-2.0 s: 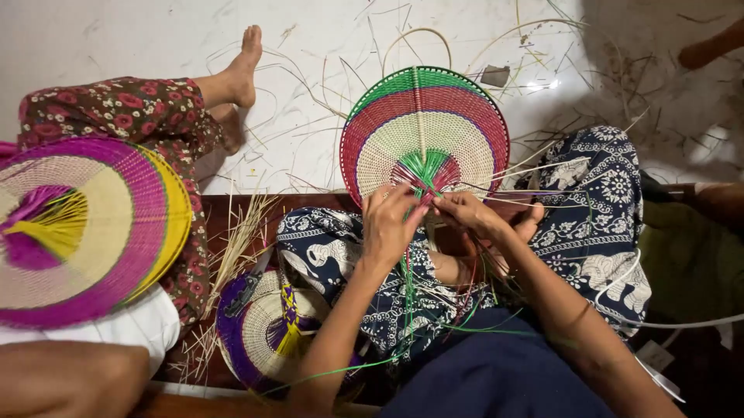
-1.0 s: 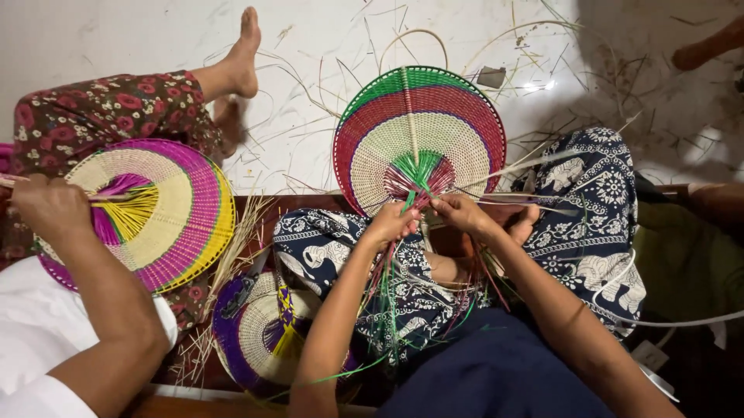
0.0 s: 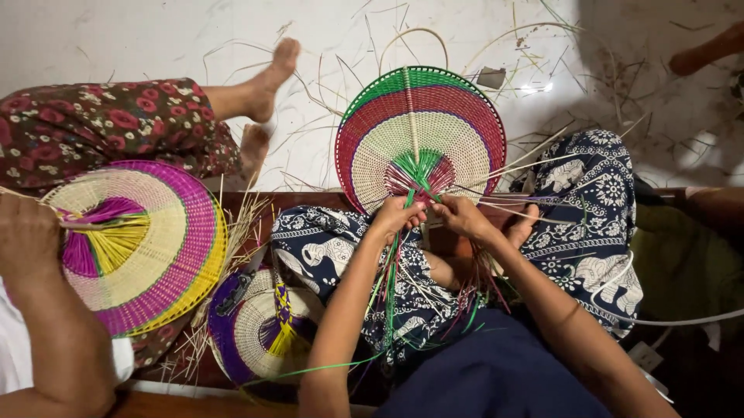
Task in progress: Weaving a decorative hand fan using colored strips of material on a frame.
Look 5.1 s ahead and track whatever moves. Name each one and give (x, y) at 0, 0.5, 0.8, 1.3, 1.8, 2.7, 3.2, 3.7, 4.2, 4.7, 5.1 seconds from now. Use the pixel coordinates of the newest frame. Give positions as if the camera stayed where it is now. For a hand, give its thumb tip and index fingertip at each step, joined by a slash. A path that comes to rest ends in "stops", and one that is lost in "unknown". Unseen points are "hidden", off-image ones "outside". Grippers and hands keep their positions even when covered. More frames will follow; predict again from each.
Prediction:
left hand: (424, 204)/(421, 210) (422, 199)/(419, 208) (422, 194)/(417, 209) (417, 195)/(416, 208) (425, 201)/(421, 211) (416, 188)/(410, 203) (424, 191)/(414, 205) (421, 201)/(425, 195) (419, 184)/(416, 206) (426, 202)/(418, 205) (418, 210)/(419, 215)
right hand: (432, 208)/(439, 216) (436, 216)/(438, 204) (432, 217)/(436, 213) (435, 216)/(437, 217) (398, 169)/(400, 181) (433, 209)/(437, 212) (433, 211)/(438, 212) (406, 151)/(383, 165) (435, 194)/(443, 209) (431, 213)/(439, 213) (401, 252)/(405, 250)

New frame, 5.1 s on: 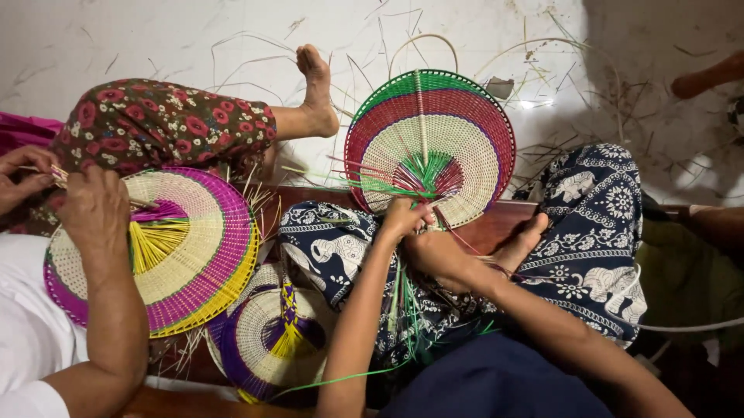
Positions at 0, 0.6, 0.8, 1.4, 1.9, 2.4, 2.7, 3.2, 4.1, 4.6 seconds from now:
left hand: (427, 209)/(427, 214) (427, 213)/(422, 202) (430, 207)/(430, 211) (433, 201)/(432, 208) (430, 210)/(427, 216) (431, 202)/(427, 217) (433, 204)/(429, 220) (424, 215)/(426, 224) (441, 248)/(446, 258) (395, 197)/(394, 199)
right hand: (409, 250)/(412, 248) (430, 215)/(427, 204) (462, 260)/(443, 251) (438, 201)/(440, 209) (440, 223)/(440, 232) (440, 197)/(444, 218) (434, 215)/(434, 216) (428, 210)/(432, 211) (430, 206)/(434, 209) (427, 193)/(425, 211)

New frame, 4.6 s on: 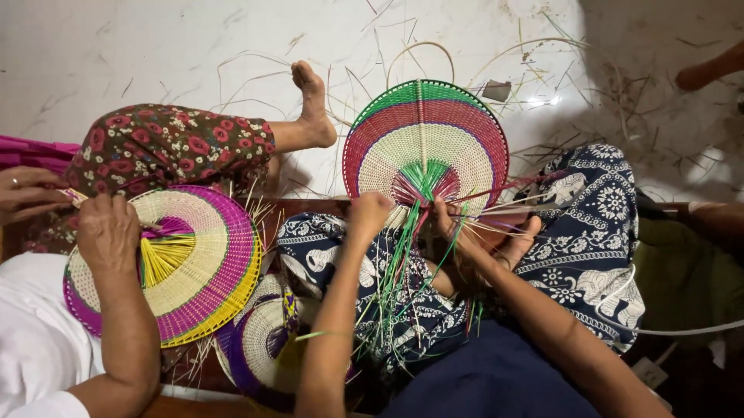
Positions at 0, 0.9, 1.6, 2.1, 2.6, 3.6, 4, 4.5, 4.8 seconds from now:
left hand: (391, 204)/(391, 206) (416, 218)/(413, 226) (412, 220)/(411, 227) (410, 213)/(409, 226) (459, 249)/(458, 256) (386, 282)/(372, 299) (302, 195)/(308, 171) (408, 267)/(403, 266) (297, 257)/(274, 265)
right hand: (423, 199)/(424, 217) (417, 195)/(431, 205) (419, 216)/(434, 215) (419, 207)/(432, 207) (430, 196)/(431, 209) (431, 221)/(435, 225) stops

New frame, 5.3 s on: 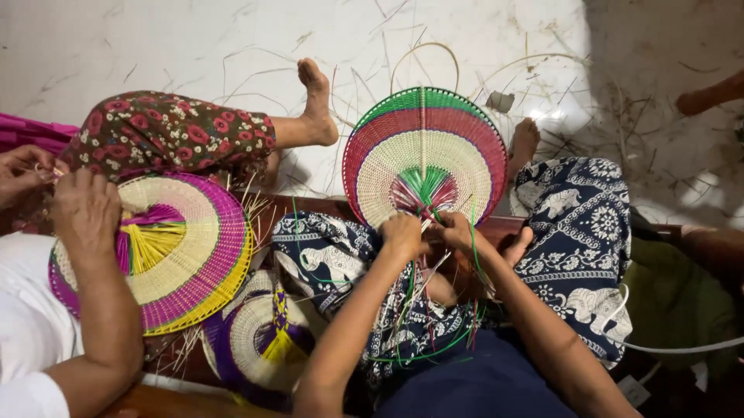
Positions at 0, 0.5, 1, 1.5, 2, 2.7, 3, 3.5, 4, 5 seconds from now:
left hand: (432, 253)/(409, 232) (415, 229)/(412, 231) (403, 237)/(400, 240) (420, 223)/(415, 225) (419, 220)/(417, 219) (414, 221)/(415, 225) (417, 217)/(415, 224) (416, 221)/(413, 221) (411, 222)/(410, 219) (414, 230)/(416, 231)

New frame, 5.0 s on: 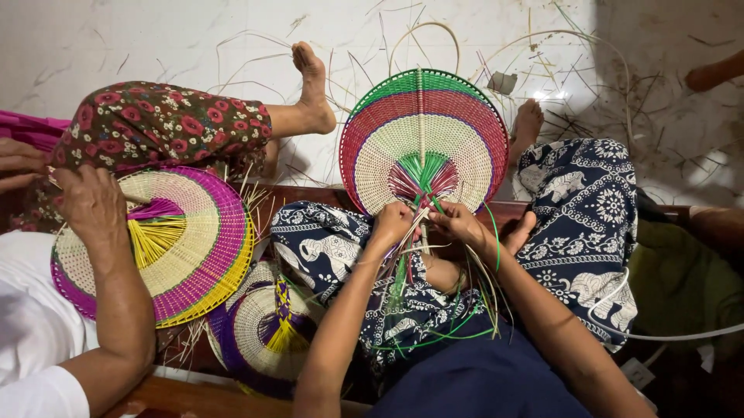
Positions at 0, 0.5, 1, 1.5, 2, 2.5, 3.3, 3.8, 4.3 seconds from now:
left hand: (414, 217)/(415, 218) (416, 211)/(415, 209) (416, 213)/(415, 214) (417, 214)/(418, 214) (416, 215)/(415, 223) (421, 215)/(419, 218) (424, 212)/(423, 223) stops
right hand: (426, 214)/(429, 219) (427, 214)/(432, 218) (428, 214)/(432, 218) (426, 213)/(430, 218) (423, 217)/(427, 222) (427, 213)/(433, 220) (428, 215)/(433, 219) (430, 213)/(440, 219) (433, 232)/(439, 218)

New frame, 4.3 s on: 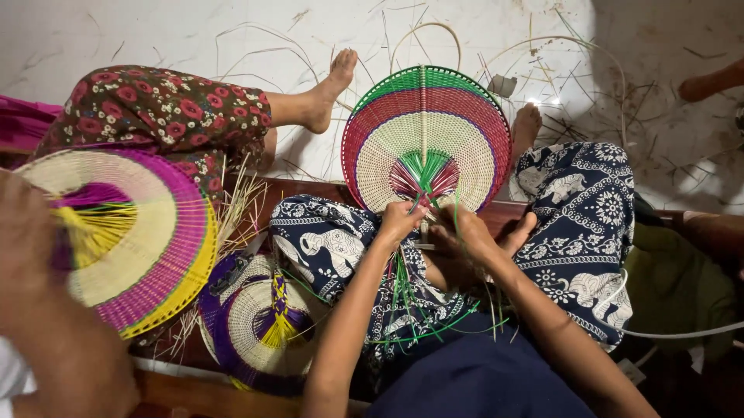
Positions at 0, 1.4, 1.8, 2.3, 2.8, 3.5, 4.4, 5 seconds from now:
right hand: (432, 231)/(438, 217) (401, 193)/(401, 203) (432, 205)/(436, 199) (437, 211)/(435, 208) (428, 204)/(424, 203) (428, 203)/(430, 198) (455, 223)/(422, 251) (462, 234)/(470, 229)

